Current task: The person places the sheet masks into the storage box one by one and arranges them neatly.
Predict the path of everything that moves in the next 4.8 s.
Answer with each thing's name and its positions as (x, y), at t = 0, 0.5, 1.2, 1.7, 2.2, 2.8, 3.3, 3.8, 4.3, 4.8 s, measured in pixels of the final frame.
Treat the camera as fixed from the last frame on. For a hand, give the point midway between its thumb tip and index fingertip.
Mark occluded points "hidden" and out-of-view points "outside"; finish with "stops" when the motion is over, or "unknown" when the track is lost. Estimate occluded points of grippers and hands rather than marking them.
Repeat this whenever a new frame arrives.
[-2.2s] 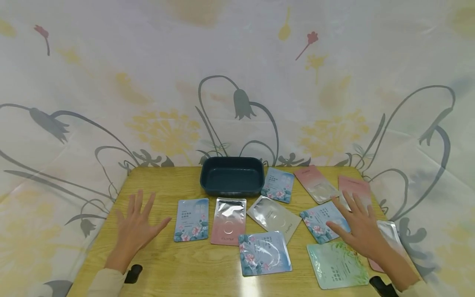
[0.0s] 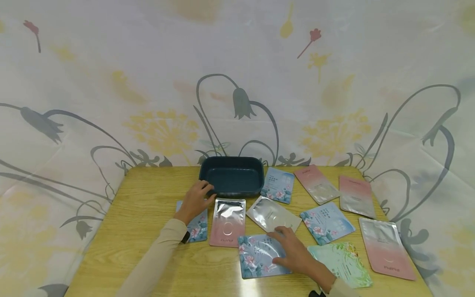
blue floral sheet mask: (264, 256) (264, 254) (264, 255) (265, 254) (265, 243) (266, 215) (264, 191) (255, 170) (244, 168) (233, 176)
right hand: (271, 246) (274, 239) (280, 240) (281, 241) (283, 230) (287, 205) (286, 181) (275, 162) (262, 160) (247, 166)

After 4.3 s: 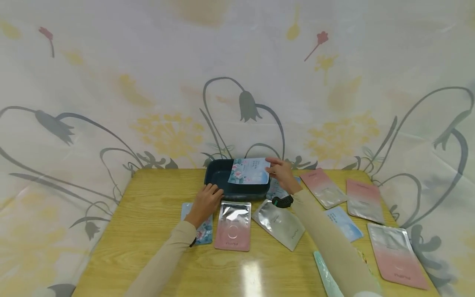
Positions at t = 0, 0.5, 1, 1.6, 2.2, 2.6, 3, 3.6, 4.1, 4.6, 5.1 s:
blue floral sheet mask: (249, 171) (238, 178) (235, 181) stops
silver-white sheet mask: (279, 223) (279, 223) (279, 223) (279, 223) (279, 223) (279, 223) (279, 223) (279, 223) (279, 223) (279, 223) (290, 226)
right hand: (268, 163) (253, 168) (253, 174) (254, 174) (258, 175) (267, 183) (278, 193) (293, 205) (301, 214) (300, 221) (299, 226)

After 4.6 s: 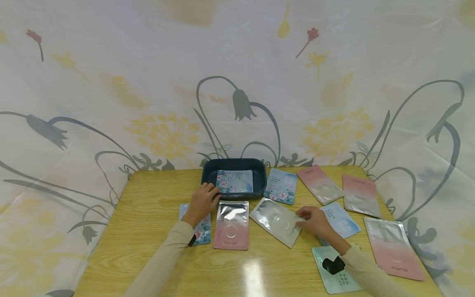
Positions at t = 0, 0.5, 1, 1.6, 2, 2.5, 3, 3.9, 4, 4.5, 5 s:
silver-white sheet mask: (277, 221) (276, 221) (276, 222) (278, 225) (279, 220) (276, 213) (269, 202) (253, 177) (251, 177) (241, 175) (235, 180)
right hand: (297, 218) (297, 223) (296, 222) (299, 221) (300, 215) (299, 207) (291, 196) (275, 171) (272, 170) (261, 167) (253, 169)

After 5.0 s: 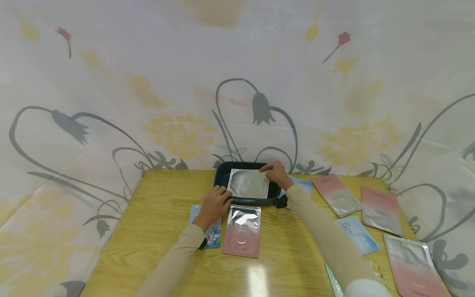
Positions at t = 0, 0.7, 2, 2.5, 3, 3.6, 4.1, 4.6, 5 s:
right hand: (267, 174) (267, 176) (287, 182) (308, 190) (327, 199) (347, 211) (364, 227) (368, 236) (368, 240)

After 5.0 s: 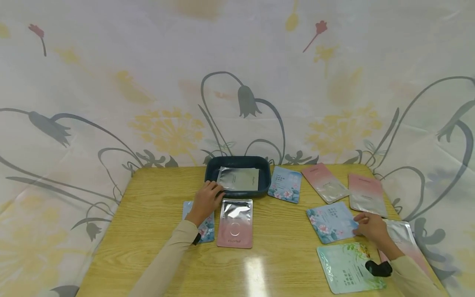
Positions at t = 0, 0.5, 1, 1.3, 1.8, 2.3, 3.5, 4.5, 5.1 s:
blue floral sheet mask: (333, 222) (330, 224) (323, 219) (316, 210) (299, 197) (285, 187) (249, 170) (237, 177) (236, 178)
right hand: (355, 224) (350, 222) (343, 218) (338, 209) (320, 197) (306, 185) (269, 170) (258, 179) (251, 182)

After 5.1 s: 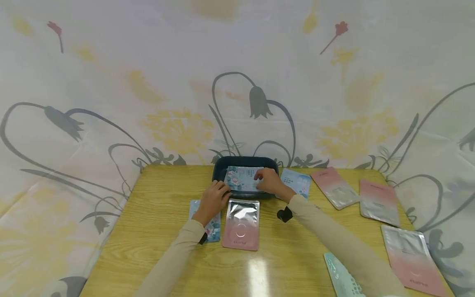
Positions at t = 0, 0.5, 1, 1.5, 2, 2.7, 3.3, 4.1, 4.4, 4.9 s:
green leafy sheet mask: (341, 276) (341, 276) (341, 276) (341, 276) (341, 276) (341, 276) (368, 284) (355, 278) (350, 265) (335, 252)
right hand: (259, 183) (275, 187) (301, 198) (321, 211) (341, 225) (361, 243) (365, 257) (361, 250) (357, 240) (345, 228)

